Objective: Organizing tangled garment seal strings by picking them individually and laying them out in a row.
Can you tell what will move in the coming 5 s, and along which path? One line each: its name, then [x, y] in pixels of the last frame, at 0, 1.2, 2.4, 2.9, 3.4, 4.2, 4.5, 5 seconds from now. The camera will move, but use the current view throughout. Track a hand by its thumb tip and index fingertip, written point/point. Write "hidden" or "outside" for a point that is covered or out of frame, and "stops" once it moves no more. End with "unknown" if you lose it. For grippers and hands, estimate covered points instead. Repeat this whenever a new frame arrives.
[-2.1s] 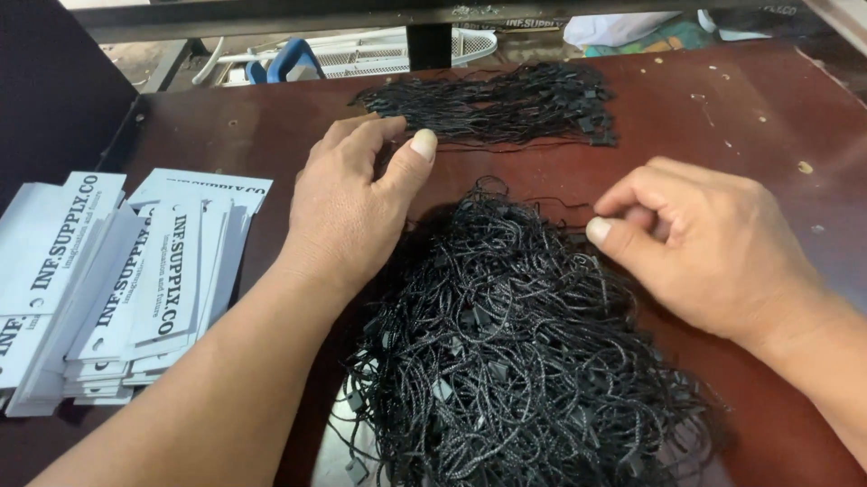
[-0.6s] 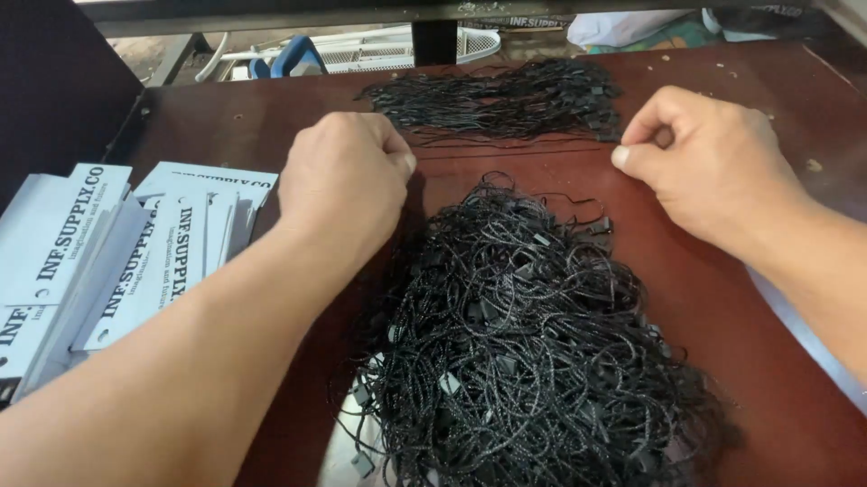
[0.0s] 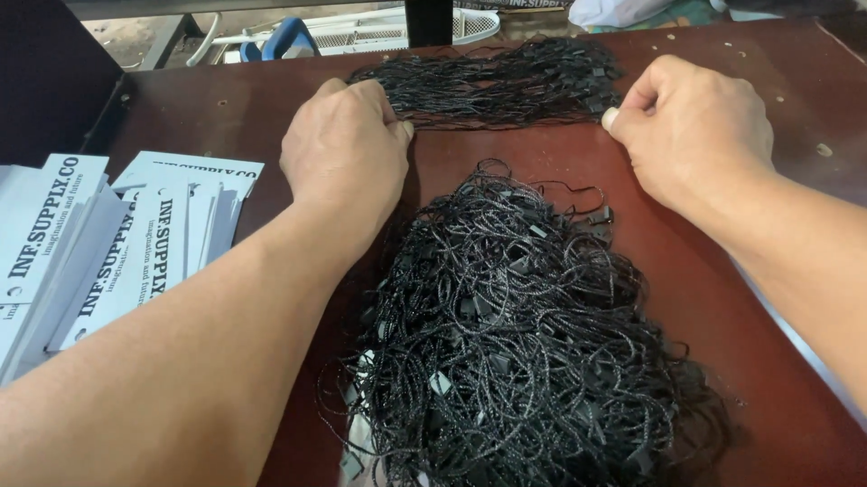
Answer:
black seal string: hidden [592, 209] [664, 53] [532, 122] [506, 145] [507, 131] [509, 131] hidden
left hand: [405, 123]/[389, 134] [383, 124]/[386, 130] [593, 93]/[606, 102] [377, 146]/[396, 159] [386, 130]/[392, 146] [385, 131]/[385, 143] [381, 131]/[383, 143] [379, 122]/[379, 134]
right hand: [612, 114]/[629, 128] [620, 179]/[624, 199] outside/[774, 7] [678, 103]/[668, 110] [616, 123]/[618, 128] [627, 110]/[633, 116] [677, 98]/[650, 109] [598, 209]/[581, 219]

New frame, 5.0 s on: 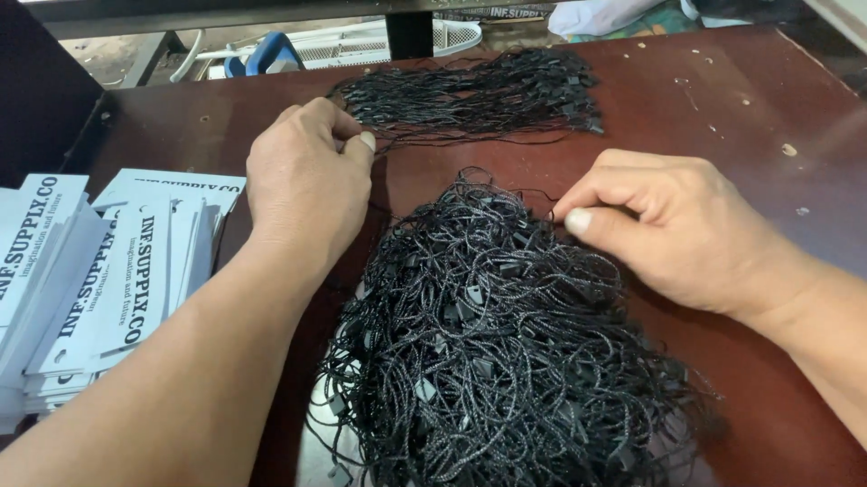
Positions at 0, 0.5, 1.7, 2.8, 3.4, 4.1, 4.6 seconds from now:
black seal string: [553, 223] [565, 216] [586, 123] [488, 140] [486, 141] hidden hidden
left hand: [359, 135]/[360, 146] [363, 123]/[364, 127] [594, 140]/[588, 152] [376, 141]/[370, 154] [374, 137]/[368, 148] [356, 137]/[356, 139] [433, 152]/[423, 161]
right hand: [575, 215]/[560, 226] [594, 195]/[593, 204] [588, 77]/[585, 68] [606, 128]/[597, 134] [602, 127]/[599, 134] [545, 231]/[529, 197] [553, 194]/[561, 188]

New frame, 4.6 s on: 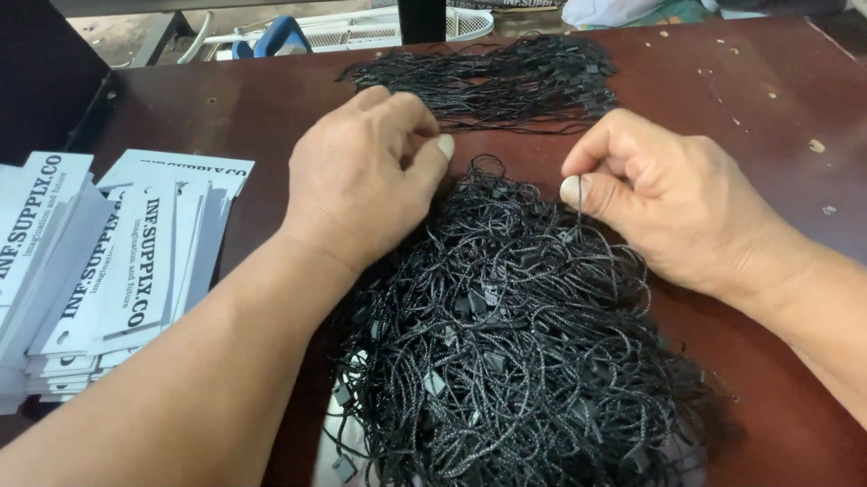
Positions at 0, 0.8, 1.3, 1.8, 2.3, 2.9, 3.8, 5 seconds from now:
black seal string: [578, 214] [597, 205] [598, 205] [586, 194] [588, 190] [557, 106] [535, 109] [498, 134]
left hand: [443, 139]/[432, 148] [483, 178]/[479, 164] [468, 152]/[476, 155] [489, 124]/[469, 195] [492, 142]/[494, 160] [522, 115]/[498, 149] [425, 115]/[428, 140] [383, 124]/[378, 140]
right hand: [567, 186]/[576, 180] [609, 159]/[579, 159] [612, 159]/[593, 140] [601, 154]/[591, 148] [611, 152]/[596, 145] [581, 58]/[585, 38] [648, 107]/[654, 94] [612, 122]/[615, 117]

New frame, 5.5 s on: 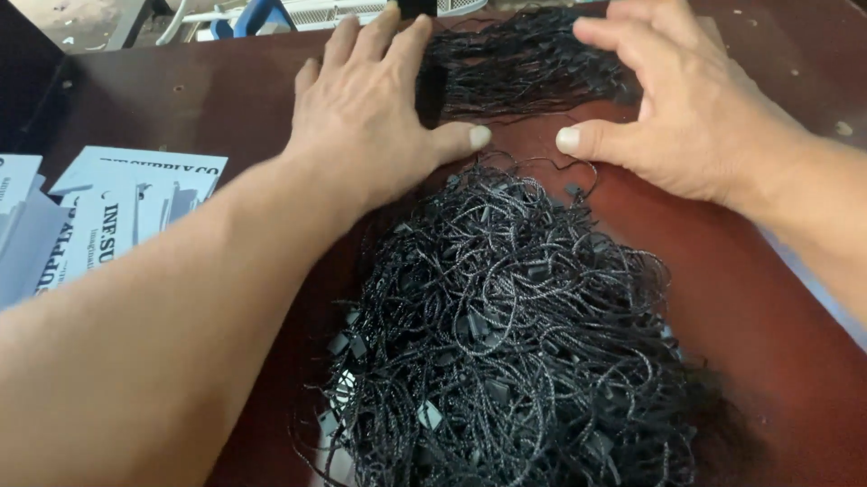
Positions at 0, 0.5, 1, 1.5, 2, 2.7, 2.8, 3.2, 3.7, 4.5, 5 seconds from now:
bundle of straightened black seal strings: [515, 68] [497, 64] [504, 52] [499, 57] [515, 59] [497, 53] stops
black seal string: hidden hidden hidden hidden hidden hidden hidden hidden [602, 211] [619, 153] [642, 83]
left hand: [482, 135]/[422, 15] [481, 144]/[470, 24] [436, 77]/[411, 58] [440, 101]/[424, 25] [425, 71]/[428, 29] [375, 53]/[378, 28] [373, 53]/[354, 9] [458, 175]/[430, 126] [455, 197]/[432, 158] [591, 155]/[586, 188] [637, 103]/[627, 138]
right hand: [571, 144]/[581, 33] [547, 121]/[506, 50] [559, 90]/[535, 32] [578, 99]/[540, 30] [605, 74]/[580, 26] [632, 43]/outside [664, 28]/outside [603, 235]/[585, 218] [628, 212]/[617, 204] [670, 47]/[640, 41] [650, 17]/[670, 8]

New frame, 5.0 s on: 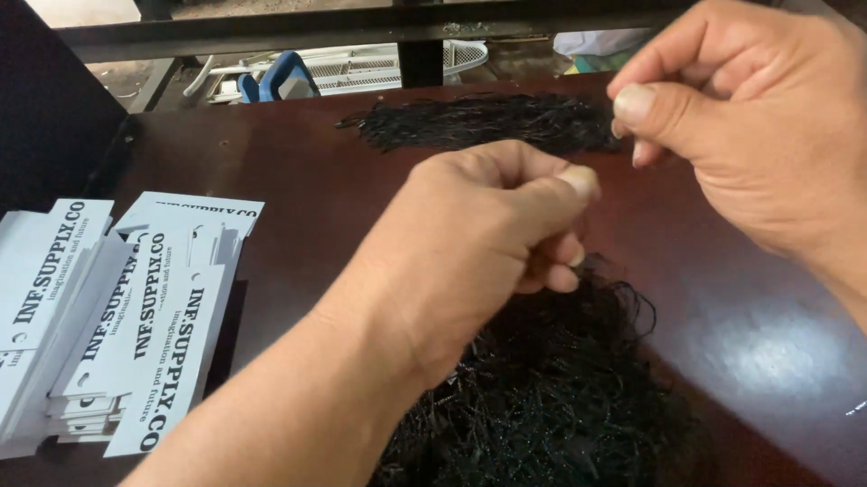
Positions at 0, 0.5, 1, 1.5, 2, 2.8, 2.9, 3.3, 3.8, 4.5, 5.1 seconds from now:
black seal string: [600, 156] [523, 135] [496, 153] [497, 150] hidden hidden hidden hidden hidden hidden hidden
black seal string: hidden hidden hidden hidden hidden [576, 255] [573, 258] [571, 252] [588, 242] [576, 200] [648, 127]
left hand: [591, 174]/[586, 197] [409, 155]/[411, 171] [391, 153]/[384, 164] [396, 141]/[380, 144] [411, 153]/[402, 151] [466, 210]/[455, 232] [464, 210]/[458, 229] [462, 207]/[459, 228] [459, 210]/[456, 226] [589, 236]/[569, 184] [611, 170]/[594, 207]
right hand: [608, 105]/[621, 101] [649, 109]/[644, 114] [598, 152]/[609, 164] [594, 148]/[609, 154] [575, 225]/[560, 215] [594, 255]/[585, 256] [586, 252]/[590, 259] [585, 251]/[589, 259] [600, 216]/[579, 218] [563, 156]/[578, 148] [700, 61]/[688, 75]

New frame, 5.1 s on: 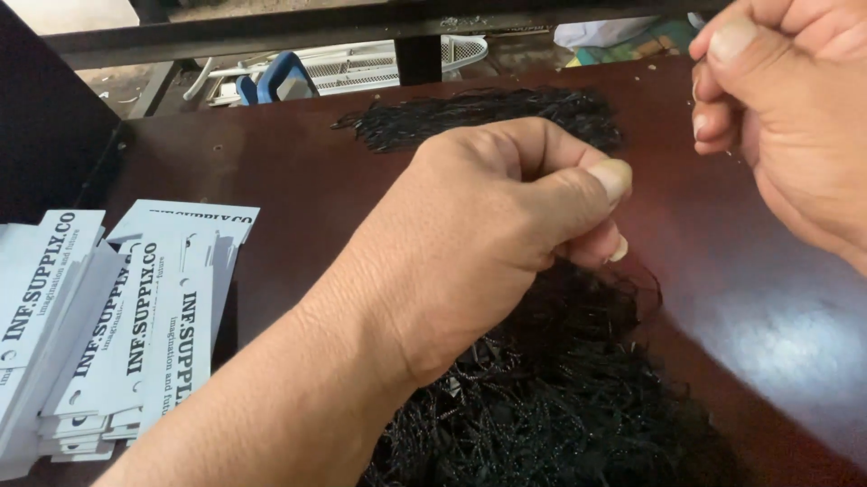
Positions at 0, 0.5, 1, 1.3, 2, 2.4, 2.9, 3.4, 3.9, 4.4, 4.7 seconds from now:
black seal string: [660, 115] [523, 187] [506, 153] [501, 149] [496, 147] hidden hidden hidden hidden hidden hidden
black seal string: hidden hidden hidden hidden hidden hidden hidden hidden [588, 257] [632, 254] [596, 177]
left hand: [622, 166]/[603, 208] [397, 192]/[404, 209] [391, 155]/[395, 165] [393, 149]/[390, 152] [393, 143]/[382, 145] [393, 177]/[373, 180] [404, 197]/[395, 199] [399, 200]/[396, 203] [396, 199]/[396, 205] [403, 194]/[412, 200] [618, 188]/[595, 143]
right hand: [715, 41]/[701, 56] [644, 173]/[639, 175] [609, 151]/[623, 159] [604, 147]/[620, 155] [597, 143]/[619, 147] [632, 196]/[633, 207] [619, 262]/[591, 251] [617, 273]/[594, 252] [615, 261]/[592, 249] [654, 215]/[640, 208] [616, 159]/[609, 137]

